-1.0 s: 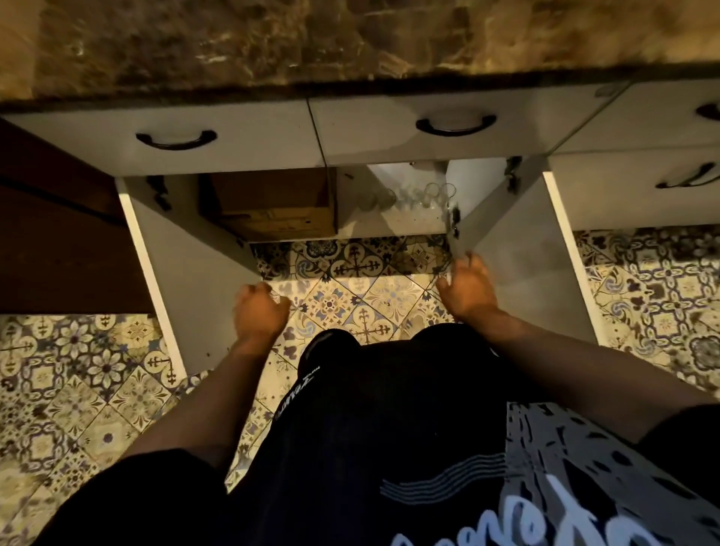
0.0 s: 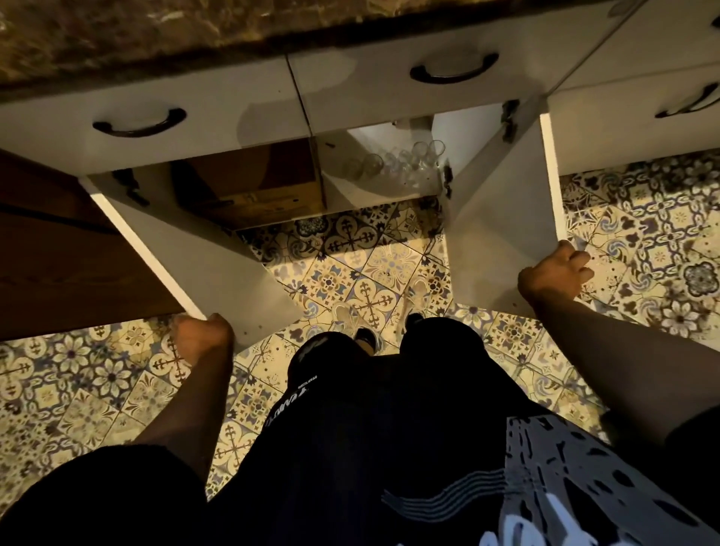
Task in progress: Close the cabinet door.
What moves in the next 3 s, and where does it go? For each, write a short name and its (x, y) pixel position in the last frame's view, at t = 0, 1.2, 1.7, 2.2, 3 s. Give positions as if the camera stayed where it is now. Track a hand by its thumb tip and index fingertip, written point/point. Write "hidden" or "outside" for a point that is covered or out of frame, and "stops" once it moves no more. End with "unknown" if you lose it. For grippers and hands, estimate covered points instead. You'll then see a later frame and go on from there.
white cabinet door: (197, 265) (202, 210) (211, 181) (207, 165) (211, 163)
white cabinet door: (506, 220) (425, 182) (410, 148) (412, 130) (410, 124)
left hand: (211, 318)/(193, 324) (277, 212)/(267, 221) (279, 177)/(274, 185) (278, 169)/(271, 171) (269, 163)/(272, 161)
right hand: (530, 273)/(563, 253) (382, 213)/(389, 211) (355, 173)/(357, 175) (353, 153)/(356, 154) (347, 153)/(350, 157)

